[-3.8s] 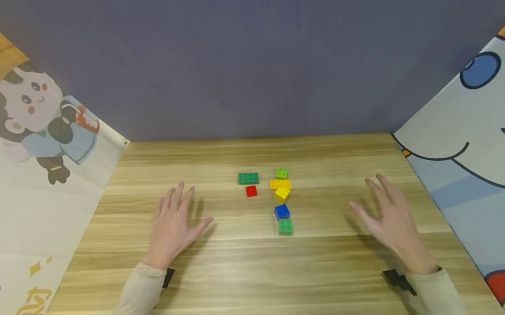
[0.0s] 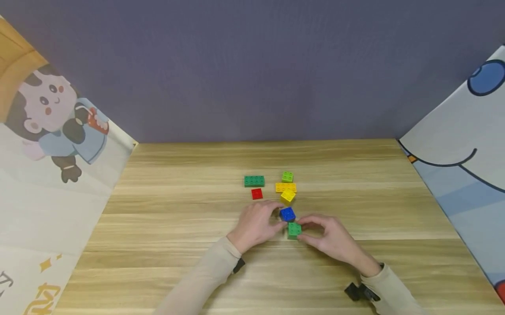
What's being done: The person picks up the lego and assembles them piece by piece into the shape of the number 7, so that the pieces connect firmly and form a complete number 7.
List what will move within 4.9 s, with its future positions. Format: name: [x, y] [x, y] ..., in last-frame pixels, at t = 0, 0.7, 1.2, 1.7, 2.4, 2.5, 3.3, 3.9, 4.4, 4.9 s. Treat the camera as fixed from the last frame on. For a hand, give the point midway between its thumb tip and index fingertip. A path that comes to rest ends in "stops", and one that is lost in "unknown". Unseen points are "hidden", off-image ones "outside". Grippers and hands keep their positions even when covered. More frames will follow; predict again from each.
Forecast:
green square lego brick: [294, 230] [297, 231] [301, 228] [303, 226] [306, 220] [306, 219] [306, 208] [301, 206] [297, 206] [294, 206]
right hand: [299, 233] [302, 233] [306, 230] [310, 228] [313, 221] [313, 220] [313, 209] [308, 208] [303, 208] [301, 208]

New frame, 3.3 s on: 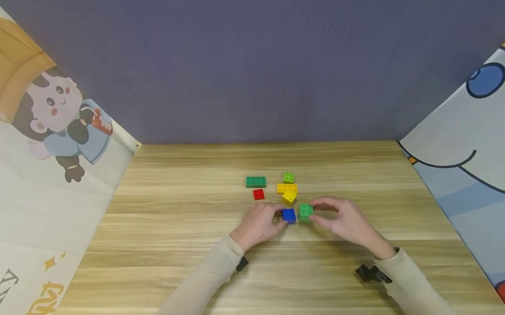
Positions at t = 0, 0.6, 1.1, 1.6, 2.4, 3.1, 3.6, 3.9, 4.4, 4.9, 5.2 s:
green square lego brick: [305, 213] [301, 211] [297, 210] [294, 211] stops
right hand: [313, 214] [308, 213] [303, 212] [300, 212] [295, 213] stops

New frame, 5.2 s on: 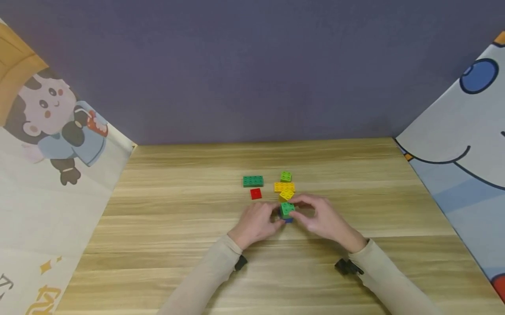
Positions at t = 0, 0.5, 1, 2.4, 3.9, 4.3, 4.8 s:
right hand: [290, 211] [290, 211] [291, 210] [299, 195] [292, 197] stops

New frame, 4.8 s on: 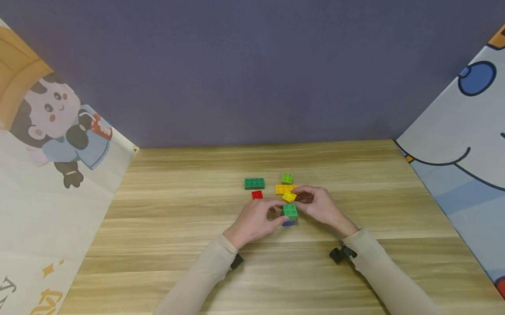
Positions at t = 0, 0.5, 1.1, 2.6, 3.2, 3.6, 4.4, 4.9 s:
right hand: [295, 200] [296, 197] [296, 194] [302, 192] [302, 197] [300, 201] [297, 204] [295, 205]

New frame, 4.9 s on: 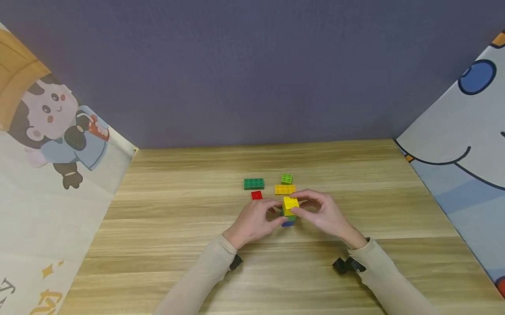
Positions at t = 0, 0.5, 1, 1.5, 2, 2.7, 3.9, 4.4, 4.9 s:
left hand: [290, 213] [290, 214] [290, 214] [289, 214] [290, 215] [291, 206] [292, 207] [289, 209] [283, 194]

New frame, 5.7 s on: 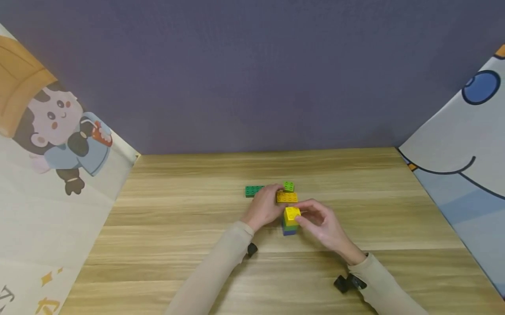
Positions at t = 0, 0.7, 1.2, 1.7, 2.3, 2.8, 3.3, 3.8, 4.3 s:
left hand: [288, 197] [286, 198] [285, 197] [284, 197] [282, 197] [278, 196] [279, 196] [278, 197] [276, 202]

